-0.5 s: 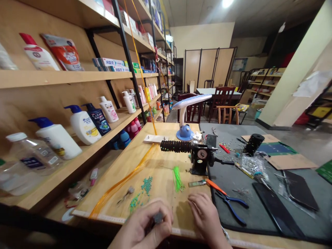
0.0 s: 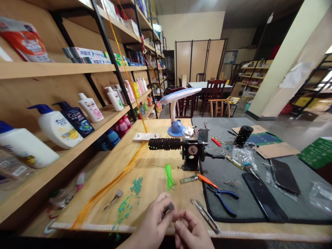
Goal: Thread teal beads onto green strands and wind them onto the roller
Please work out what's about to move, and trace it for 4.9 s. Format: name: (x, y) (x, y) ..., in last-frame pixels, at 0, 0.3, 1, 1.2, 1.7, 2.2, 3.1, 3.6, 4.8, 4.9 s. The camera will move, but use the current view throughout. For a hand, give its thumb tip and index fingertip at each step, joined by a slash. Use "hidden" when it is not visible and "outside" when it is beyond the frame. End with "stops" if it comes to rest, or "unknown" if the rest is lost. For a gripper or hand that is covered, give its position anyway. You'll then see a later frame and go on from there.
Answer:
small dark gray threading tool: (169, 207) (168, 208) (159, 205) (159, 208) (158, 230) (162, 240) (159, 238) (160, 241) (161, 243) (161, 244)
left hand: (175, 209)/(174, 219) (176, 209)/(172, 219) (171, 204)/(168, 215) (171, 206)/(168, 217) (165, 228)/(163, 241) (171, 244)/(172, 247) (166, 237)/(165, 245) (166, 242)/(166, 248) (166, 245)/outside (166, 245)/outside
right hand: (176, 219)/(172, 221) (176, 218)/(174, 226) (172, 209)/(170, 209) (170, 213)/(168, 220) (173, 230)/(174, 241) (169, 232)/(168, 243) (165, 247)/(165, 231) outside/(163, 230) (170, 234)/(170, 247) (171, 232)/(170, 246)

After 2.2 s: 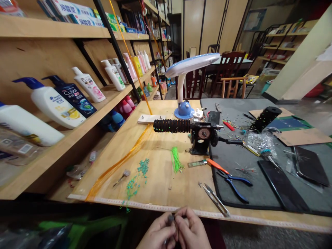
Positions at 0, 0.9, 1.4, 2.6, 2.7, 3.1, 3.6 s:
small dark gray threading tool: (170, 219) (167, 216) (168, 218) (169, 220) (169, 220) (167, 219) (162, 209)
left hand: (179, 224)/(180, 225) (175, 218)/(173, 221) (174, 221)/(174, 224) (174, 223)/(173, 229) (174, 223)/(173, 229) (175, 221)/(173, 227) (169, 207)/(172, 210)
right hand: (178, 214)/(176, 220) (174, 226)/(172, 207) (173, 232)/(170, 206) (179, 214)/(178, 223) (180, 213)/(178, 222) (179, 214)/(177, 223) (169, 224)/(175, 232)

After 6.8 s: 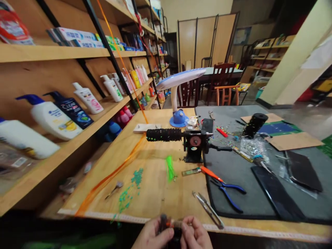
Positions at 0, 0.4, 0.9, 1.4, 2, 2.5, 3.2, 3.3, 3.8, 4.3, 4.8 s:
small dark gray threading tool: (163, 220) (154, 231) (154, 233) (154, 232) (156, 233) (157, 234) (156, 231) (155, 232) (156, 235) (156, 234) (158, 239)
bunch of metal pins with orange ends: (172, 224) (160, 234) (161, 237) (162, 236) (162, 237) (164, 238) (163, 233) (162, 233) (163, 237) (163, 236) (164, 241)
left hand: (174, 227)/(174, 224) (165, 238)/(166, 235) (165, 241)/(166, 238) (167, 238)/(166, 241) (167, 237)/(166, 241) (168, 238)/(164, 246) (166, 235)/(165, 240) (166, 234)/(165, 240) (168, 238)/(166, 243) (168, 238)/(166, 244) (168, 243)/(164, 248)

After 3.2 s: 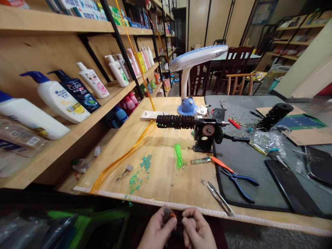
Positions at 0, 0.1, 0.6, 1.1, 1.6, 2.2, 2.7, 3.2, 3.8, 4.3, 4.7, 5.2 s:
small dark gray threading tool: (167, 212) (166, 213) (167, 216) (167, 215) (168, 219) (167, 217) (168, 218) (169, 221) (169, 223) (170, 223) (170, 220) (170, 217)
bunch of metal pins with orange ends: (173, 214) (173, 215) (173, 218) (173, 218) (174, 221) (173, 219) (173, 220) (175, 223) (176, 224) (177, 226) (177, 224) (176, 223)
left hand: (177, 217)/(175, 221) (177, 216)/(175, 220) (179, 220)/(176, 223) (179, 220)/(176, 224) (178, 224)/(174, 228) (179, 221)/(175, 226) (179, 222)/(175, 226) (177, 228)/(175, 230) (177, 227)/(175, 233) (178, 229)/(176, 234) (178, 226)/(176, 233) (177, 225)/(176, 228)
right hand: (184, 216)/(182, 220) (188, 217)/(185, 215) (183, 227)/(184, 208) (184, 226)/(185, 206) (183, 226)/(180, 213) (181, 229)/(180, 214) (180, 231)/(179, 213) (178, 228)/(177, 213) (179, 229)/(176, 229) (184, 228)/(180, 233) (186, 228)/(180, 231) (188, 221)/(183, 227)

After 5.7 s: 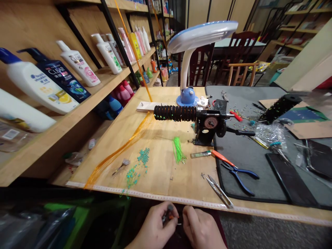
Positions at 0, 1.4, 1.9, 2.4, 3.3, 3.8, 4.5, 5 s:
small dark gray threading tool: (170, 209) (162, 176) (172, 178) (181, 179) (168, 210) (168, 208) (169, 209) (170, 211)
bunch of metal pins with orange ends: (175, 221) (178, 178) (241, 158) hidden hidden hidden hidden hidden
left hand: (175, 220)/(176, 219) (180, 181)/(176, 182) (238, 162)/(245, 153) (192, 183)/(184, 188) (174, 214)/(170, 218) (173, 215)/(169, 216) (174, 215)/(170, 218) (178, 214)/(172, 220)

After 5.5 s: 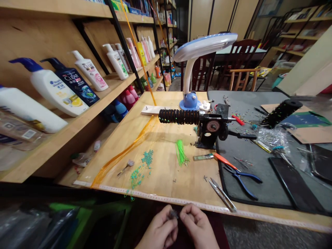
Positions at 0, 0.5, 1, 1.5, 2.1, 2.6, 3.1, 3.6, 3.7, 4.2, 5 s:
small dark gray threading tool: (173, 214) (172, 212) (167, 208) (167, 202) (168, 207) (170, 208) (171, 210) (172, 211) (172, 212) (172, 213) (172, 215)
left hand: (181, 215)/(175, 223) (181, 213)/(173, 222) (179, 212)/(175, 220) (173, 205)/(167, 214) (171, 207)/(168, 216) (176, 212)/(172, 219) (179, 214)/(174, 221) (177, 216)/(173, 222) (177, 216)/(174, 223) (177, 219)/(173, 226) (178, 219)/(173, 227)
right hand: (180, 211)/(184, 218) (182, 210)/(185, 218) (176, 216)/(180, 221) (178, 224)/(182, 227) (181, 220)/(188, 227) (178, 220)/(182, 227) (174, 225)/(180, 229) (175, 225)/(182, 230) (175, 225)/(183, 230) (177, 220)/(181, 225) (184, 211)/(185, 217)

